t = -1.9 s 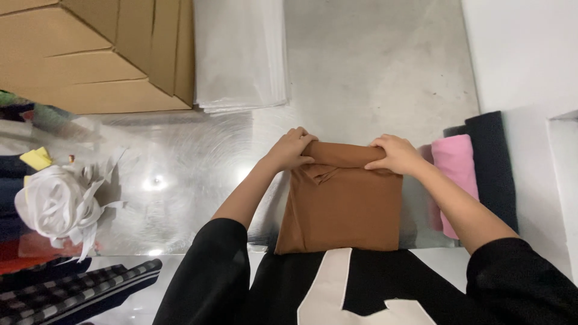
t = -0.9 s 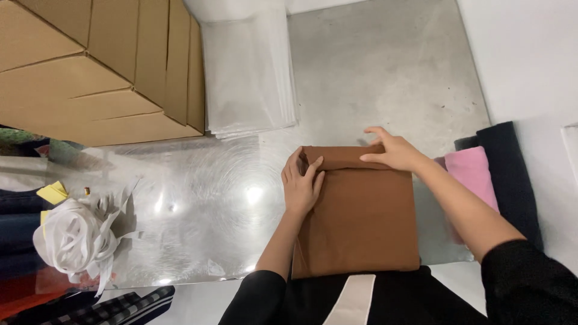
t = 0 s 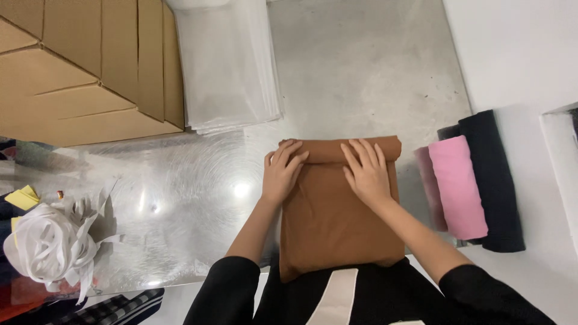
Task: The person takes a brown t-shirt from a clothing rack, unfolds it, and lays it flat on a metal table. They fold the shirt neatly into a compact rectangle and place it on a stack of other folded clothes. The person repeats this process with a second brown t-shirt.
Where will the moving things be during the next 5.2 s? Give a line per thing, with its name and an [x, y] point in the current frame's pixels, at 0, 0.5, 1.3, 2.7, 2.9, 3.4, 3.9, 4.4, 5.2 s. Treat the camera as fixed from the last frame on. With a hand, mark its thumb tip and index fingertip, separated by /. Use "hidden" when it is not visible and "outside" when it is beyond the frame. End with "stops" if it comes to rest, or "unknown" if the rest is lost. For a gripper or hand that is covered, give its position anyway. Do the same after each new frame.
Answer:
brown t-shirt: [340, 203] [342, 205] [343, 220] [333, 238] [329, 243] [322, 267] [326, 259] [328, 245] [319, 250]
left hand: [303, 161]/[307, 153] [296, 164]/[302, 144] [303, 191]/[303, 175] [308, 242]/[304, 220] [308, 242]/[301, 219] [284, 238]/[276, 245] [281, 243]/[271, 230] [289, 238]/[271, 225] [283, 244]/[262, 227]
right hand: [348, 164]/[342, 144] [373, 158]/[376, 140] [373, 187]/[373, 164] [338, 213]/[347, 186] [337, 227]/[340, 205] [322, 261]/[333, 235] [346, 251]/[359, 220] [348, 242]/[355, 231] [355, 256]/[348, 237]

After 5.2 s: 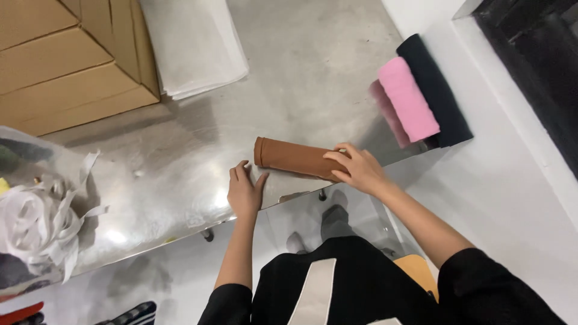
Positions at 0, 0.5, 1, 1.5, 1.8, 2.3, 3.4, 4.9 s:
brown t-shirt: [301, 158] [380, 98] [389, 108] stops
left hand: [268, 175]/[246, 162] [269, 174]/[257, 170] [265, 185]/[262, 174] [227, 201]/[224, 189] outside/[81, 310] outside outside outside
right hand: [335, 169]/[325, 152] [389, 125]/[395, 111] [316, 177]/[306, 165] [227, 207]/[222, 201] [119, 289]/[104, 283] outside outside unknown

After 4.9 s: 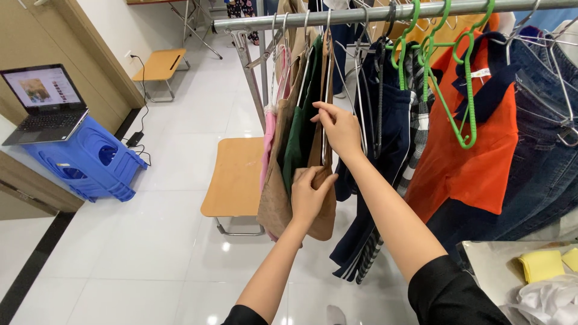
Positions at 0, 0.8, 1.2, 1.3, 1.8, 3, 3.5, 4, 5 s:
brown t-shirt: [322, 172] [309, 212] [309, 230] [314, 231] [341, 281] outside outside outside outside
metal wire hanger: [327, 90] [356, 98] [339, 126] [336, 133] hidden hidden hidden hidden hidden
left hand: [333, 174]/[326, 171] [313, 163]/[310, 161] [310, 184]/[307, 192] [312, 190]/[316, 197] [351, 260]/[352, 274] outside outside outside outside
right hand: [322, 111]/[312, 106] [388, 67]/[356, 46] [367, 112]/[327, 96] [345, 146]/[324, 131] [359, 278]/[373, 266] outside outside outside outside

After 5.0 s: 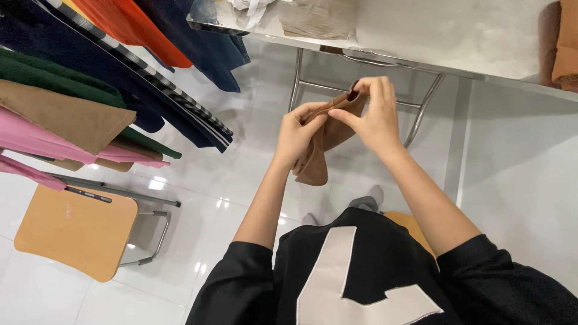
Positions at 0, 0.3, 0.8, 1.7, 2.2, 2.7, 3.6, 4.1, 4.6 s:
brown t-shirt: [325, 135] [325, 140] [347, 146] [365, 130] [375, 128] [375, 128] [365, 108] [412, 96] [476, 55]
left hand: [328, 117]/[331, 101] [326, 107]/[326, 92] [323, 132]/[316, 112] [326, 138]/[336, 137] [343, 167]/[341, 169] [284, 135]/[287, 132] [283, 126]/[286, 122] [300, 94]/[302, 92] outside
right hand: [327, 113]/[351, 91] [322, 102]/[333, 97] [332, 109]/[338, 101] [358, 99]/[366, 90] [377, 81]/[388, 76] [404, 95]/[421, 78] [457, 70]/[456, 62] [504, 50]/[514, 42] outside

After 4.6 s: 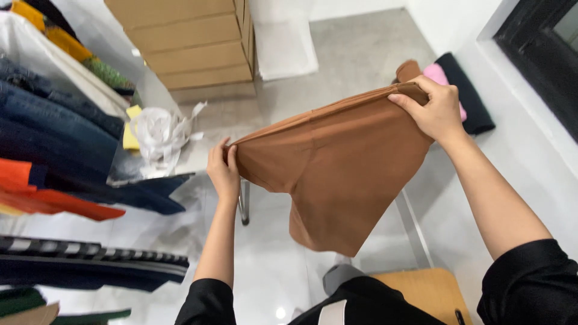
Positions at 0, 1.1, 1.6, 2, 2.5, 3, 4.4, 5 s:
brown t-shirt: [348, 167] [340, 103] [349, 96] [349, 86] [359, 82] [356, 97] [357, 103] [355, 100]
left hand: [233, 146]/[232, 144] [280, 82]/[275, 86] [290, 86]/[288, 84] [297, 82]/[288, 63] [340, 101]/[322, 73] [315, 119]/[314, 113] [340, 67]/[341, 65] [340, 65]/[341, 62]
right hand: [392, 95]/[401, 90] [361, 54]/[369, 58] [347, 67]/[350, 59] [319, 81]/[320, 77] [330, 68]/[334, 82] [355, 94]/[355, 96] [385, 55]/[386, 60] [375, 68]/[375, 66]

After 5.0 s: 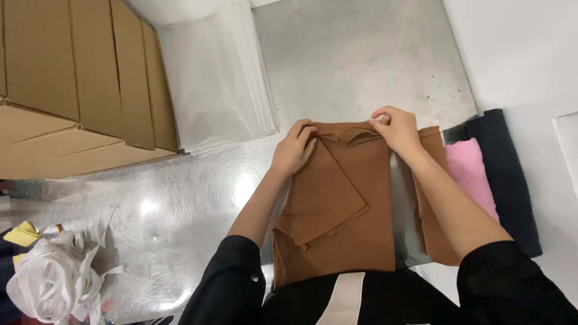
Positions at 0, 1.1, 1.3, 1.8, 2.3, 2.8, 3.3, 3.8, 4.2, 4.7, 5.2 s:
brown t-shirt: [339, 199] [341, 202] [340, 206] [340, 214] [340, 212] [337, 220] [336, 222] [335, 236] [335, 235] [336, 222] [336, 230]
left hand: [313, 140]/[315, 132] [307, 131]/[310, 123] [303, 141]/[309, 131] [308, 151]/[306, 149] [306, 155]/[305, 143] [302, 178]/[303, 171] [295, 180]/[296, 166] [297, 203]/[291, 204] [296, 200]/[297, 180] [287, 181]/[290, 176] [290, 202]/[290, 196]
right hand: [373, 123]/[374, 117] [368, 142]/[366, 132] [373, 148]/[367, 140] [368, 162]/[371, 157] [376, 157]/[372, 142] [380, 176]/[374, 168] [371, 184]/[372, 168] [370, 204]/[371, 191] [365, 209]/[368, 189] [366, 173]/[363, 161] [336, 187]/[334, 165]

